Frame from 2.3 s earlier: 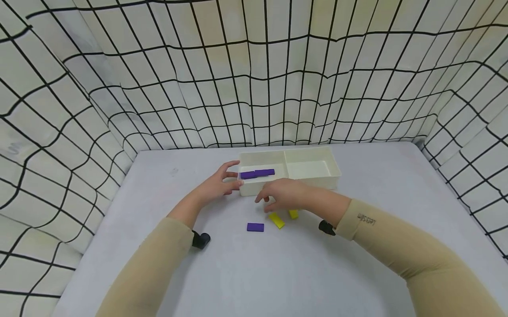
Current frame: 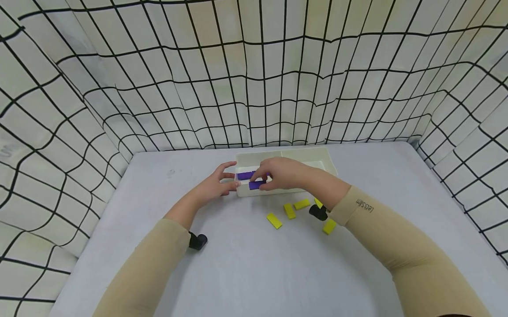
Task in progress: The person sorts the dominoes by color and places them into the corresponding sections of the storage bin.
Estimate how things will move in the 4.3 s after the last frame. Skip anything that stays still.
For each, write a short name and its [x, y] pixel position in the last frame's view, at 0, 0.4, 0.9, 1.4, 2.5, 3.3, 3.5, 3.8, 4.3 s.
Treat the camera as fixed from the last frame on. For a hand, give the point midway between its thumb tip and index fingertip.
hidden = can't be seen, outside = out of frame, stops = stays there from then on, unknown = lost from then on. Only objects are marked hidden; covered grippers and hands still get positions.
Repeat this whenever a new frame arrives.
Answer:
purple domino: [257, 185] [257, 170] [253, 171] stops
right hand: [246, 188] [246, 173] [241, 172] [240, 174] [255, 168] [295, 193] [306, 201] [316, 212] [317, 227]

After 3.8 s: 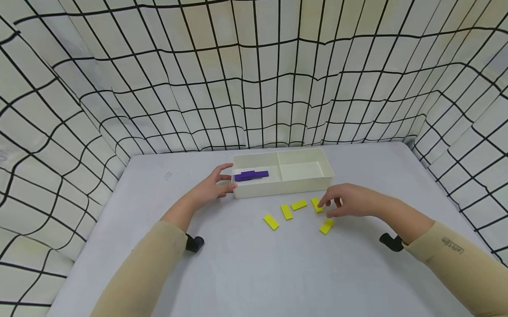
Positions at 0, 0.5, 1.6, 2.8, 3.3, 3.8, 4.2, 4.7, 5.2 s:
yellow domino: [326, 226] [326, 226] [326, 212] [302, 164] [292, 166] [289, 173] stops
right hand: [313, 213] [313, 228] [315, 215] [291, 166] [282, 167] [280, 174] [278, 174] [276, 175] [281, 170]

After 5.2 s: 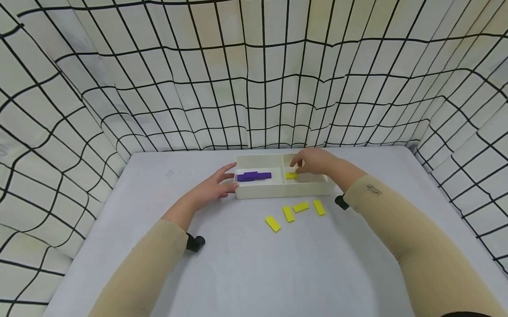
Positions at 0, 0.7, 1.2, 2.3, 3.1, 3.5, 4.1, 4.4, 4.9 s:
yellow domino: [319, 208] [319, 208] [319, 208] [318, 206] [320, 208] [322, 205] [323, 184] [317, 173] [309, 171]
right hand: [283, 171] [297, 172] [312, 192] [307, 208] [309, 210] [311, 206] [312, 186] [306, 176] [298, 173]

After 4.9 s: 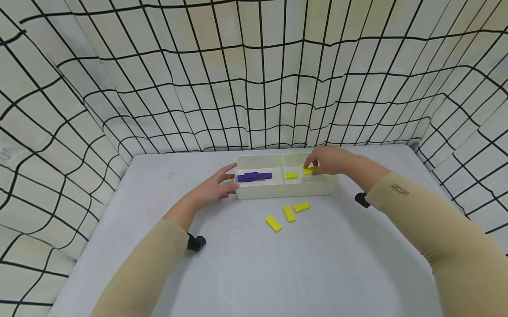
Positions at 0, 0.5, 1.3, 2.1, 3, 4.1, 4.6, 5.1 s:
yellow domino: [302, 207] [302, 207] [302, 207] [302, 207] [302, 207] [302, 208] [305, 205] [309, 190]
right hand: [299, 173] [295, 176] [293, 173] [297, 174] [297, 202] [290, 211] [293, 207] [297, 192]

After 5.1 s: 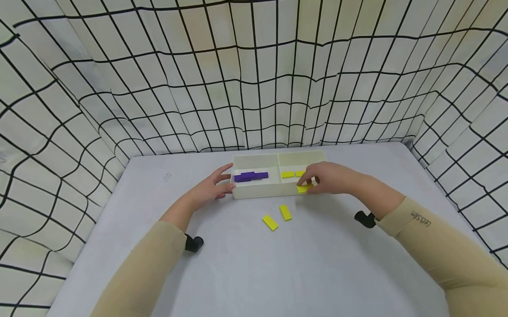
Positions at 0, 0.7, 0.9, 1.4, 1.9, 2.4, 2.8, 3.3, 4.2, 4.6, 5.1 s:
yellow domino: [304, 188] [293, 168] [291, 169] [285, 172] stops
right hand: [293, 191] [282, 171] [280, 171] [274, 173] [273, 175] [275, 172] [280, 174] [285, 185] [278, 210] [275, 212] [273, 214]

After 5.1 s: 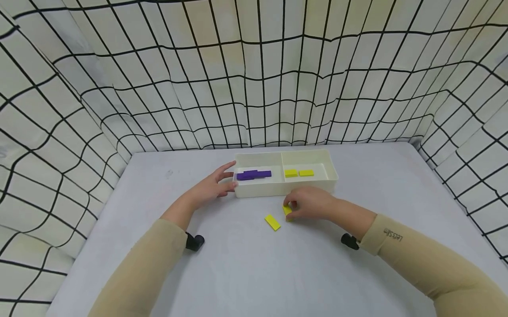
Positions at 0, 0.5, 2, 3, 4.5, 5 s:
yellow domino: [287, 211] [287, 212] [287, 212] [297, 193] [303, 171] [302, 172]
right hand: [276, 214] [275, 214] [276, 213] [286, 194] [292, 171] [292, 171]

